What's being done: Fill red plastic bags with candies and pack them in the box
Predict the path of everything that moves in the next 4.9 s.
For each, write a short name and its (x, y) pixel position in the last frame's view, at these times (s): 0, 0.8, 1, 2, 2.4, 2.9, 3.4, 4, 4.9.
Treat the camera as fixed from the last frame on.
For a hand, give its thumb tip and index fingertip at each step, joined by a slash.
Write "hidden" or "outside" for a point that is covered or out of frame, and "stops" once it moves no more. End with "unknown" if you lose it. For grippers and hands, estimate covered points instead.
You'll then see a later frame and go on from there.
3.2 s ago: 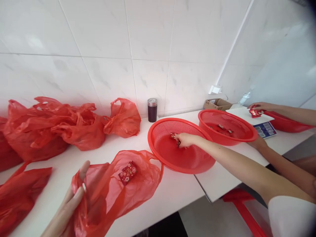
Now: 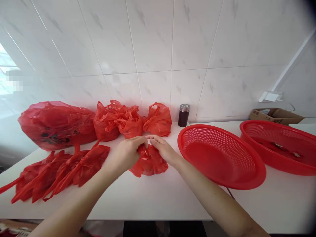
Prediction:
red plastic bag: (148, 161) (141, 173) (141, 172) (144, 167) (147, 165) (145, 173) (142, 184) (101, 168) (98, 168)
red plastic colander basket: (220, 156) (220, 156) (220, 156) (220, 156) (220, 156) (220, 156) (220, 156) (220, 156) (228, 150)
red plastic colander basket: (281, 147) (281, 147) (281, 147) (281, 147) (281, 147) (281, 147) hidden hidden (300, 131)
left hand: (139, 151)/(146, 152) (121, 162)/(119, 170) (129, 159)/(127, 167) (132, 158)/(130, 162) (135, 163)/(133, 160) (119, 167)/(116, 177) (141, 167)/(143, 165) (118, 157)/(118, 156) (193, 159)/(187, 155)
right hand: (150, 138)/(145, 139) (149, 164)/(154, 160) (147, 177)/(151, 166) (160, 162)/(161, 160) (161, 161)/(161, 159) (161, 154)/(165, 160) (163, 155)/(162, 159) (157, 162)/(157, 163) (306, 148)/outside

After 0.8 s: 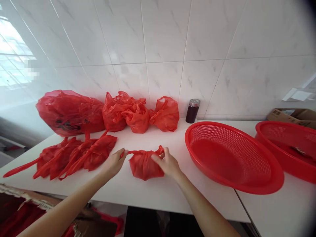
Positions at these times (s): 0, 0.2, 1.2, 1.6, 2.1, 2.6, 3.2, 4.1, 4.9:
red plastic bag: (146, 165) (146, 164) (149, 159) (151, 157) (150, 165) (147, 175) (109, 156) stops
red plastic colander basket: (232, 157) (232, 157) (232, 157) (232, 157) (232, 157) (232, 157) (232, 157) (242, 151) (295, 146)
red plastic colander basket: (290, 149) (290, 149) (290, 149) (290, 149) (290, 149) hidden hidden outside (215, 138)
left hand: (128, 152)/(126, 160) (135, 150)/(133, 158) (137, 150)/(136, 153) (141, 155)/(138, 152) (126, 157)/(123, 166) (147, 159)/(148, 157) (124, 147)/(125, 146) (201, 156)/(194, 152) (157, 129)/(155, 121)
right hand: (155, 157)/(159, 154) (152, 169)/(156, 159) (166, 156)/(167, 154) (166, 155)/(166, 153) (167, 148)/(171, 155) (169, 149)/(168, 153) (162, 156)/(162, 156) outside (236, 166)/(238, 160)

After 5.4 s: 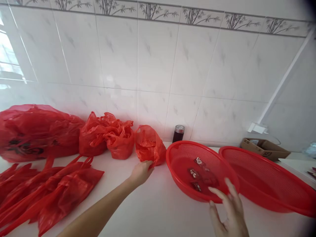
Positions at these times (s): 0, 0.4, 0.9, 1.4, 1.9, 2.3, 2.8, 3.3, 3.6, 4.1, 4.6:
red bag stuffed with spare bags: (150, 146) (145, 149) (141, 153) (149, 156) (143, 151) (143, 153) (143, 153) (143, 153) (152, 149) stops
red plastic bag: hidden hidden (126, 149) (116, 167) (112, 171) (126, 217) (141, 224) (129, 211) (129, 207) (127, 185) (152, 234)
crumpled red plastic bags: hidden hidden hidden (132, 158) (132, 161) (120, 172) (130, 156) (125, 151) (136, 157) (140, 155) (140, 155)
left hand: (152, 167)/(152, 167) (142, 169)/(146, 166) (120, 152)/(125, 152) (98, 168)/(108, 163) (85, 175)/(94, 166) (106, 175)/(115, 173) (134, 218)/(135, 200) (123, 202)/(123, 198) (119, 201)/(121, 197) (131, 205)/(129, 191) (115, 209)/(112, 212)
right hand: (209, 203)/(207, 190) (147, 168)/(147, 159) (147, 166)/(155, 154) (137, 164)/(143, 153) (151, 148)/(151, 141) (130, 178)/(127, 169) (147, 153)/(139, 147) (143, 150)/(141, 144) (146, 149)/(147, 148) (129, 177)/(130, 163) (209, 216)/(213, 206)

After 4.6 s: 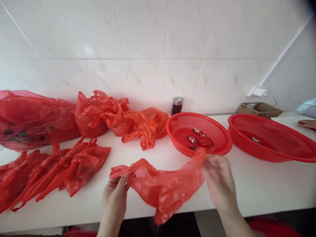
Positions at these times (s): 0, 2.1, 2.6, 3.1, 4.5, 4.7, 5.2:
red plastic bag: (160, 184) (172, 186) (174, 182) (175, 179) hidden (181, 182) (173, 181)
dark red candy packet: (192, 140) (192, 140) (192, 140) (193, 134) hidden (180, 172) (162, 170)
handful of wrapped candies: (203, 139) (203, 139) (203, 139) hidden (203, 140) (193, 127) (168, 177)
left hand: (126, 172)/(124, 175) (147, 206)/(152, 199) unknown

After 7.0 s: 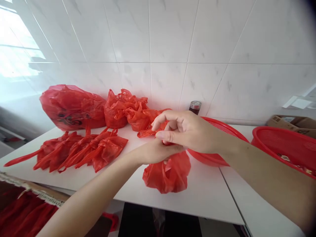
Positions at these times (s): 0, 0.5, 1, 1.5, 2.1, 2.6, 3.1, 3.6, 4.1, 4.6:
red plastic bag: (167, 171) (150, 166) (160, 162) (155, 173) (149, 170) (149, 168) (149, 169) (144, 169) (115, 157) (110, 150)
left hand: (187, 148)/(185, 150) (161, 137)/(161, 151) (149, 147)/(158, 146) (139, 179)/(144, 185) (140, 154)/(140, 160) (138, 160)/(139, 161) (129, 170)/(130, 175) (143, 157)/(144, 159) (116, 149)/(112, 141) (107, 147)/(105, 140)
right hand: (162, 133)/(158, 132) (165, 152)/(165, 147) (160, 141)/(154, 143) (168, 142)/(168, 147) (162, 147)/(161, 149) (163, 148)/(164, 149) (168, 145)/(167, 147) (171, 144)/(171, 142) (168, 145)/(169, 143) (167, 146)/(168, 144)

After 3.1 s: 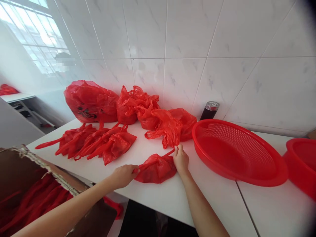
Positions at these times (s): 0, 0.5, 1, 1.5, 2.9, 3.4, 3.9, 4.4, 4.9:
red plastic colander basket: (303, 166) (303, 166) (303, 166) (303, 166) (303, 166) outside outside outside (289, 177)
red plastic bag: (155, 169) (150, 168) (124, 152) (120, 144) stops
crumpled red plastic bags: (166, 129) (166, 129) (166, 129) (166, 129) (166, 129) (166, 129) (166, 129) (164, 131) (166, 158)
left hand: (136, 167)/(136, 172) (150, 157)/(152, 158) (125, 144)/(122, 136) (117, 141)/(116, 135) (173, 155)/(174, 155) unknown
right hand: (177, 147)/(176, 149) (182, 147)/(181, 145) (177, 147)/(178, 145) (177, 148)/(178, 146) outside/(313, 193) outside unknown

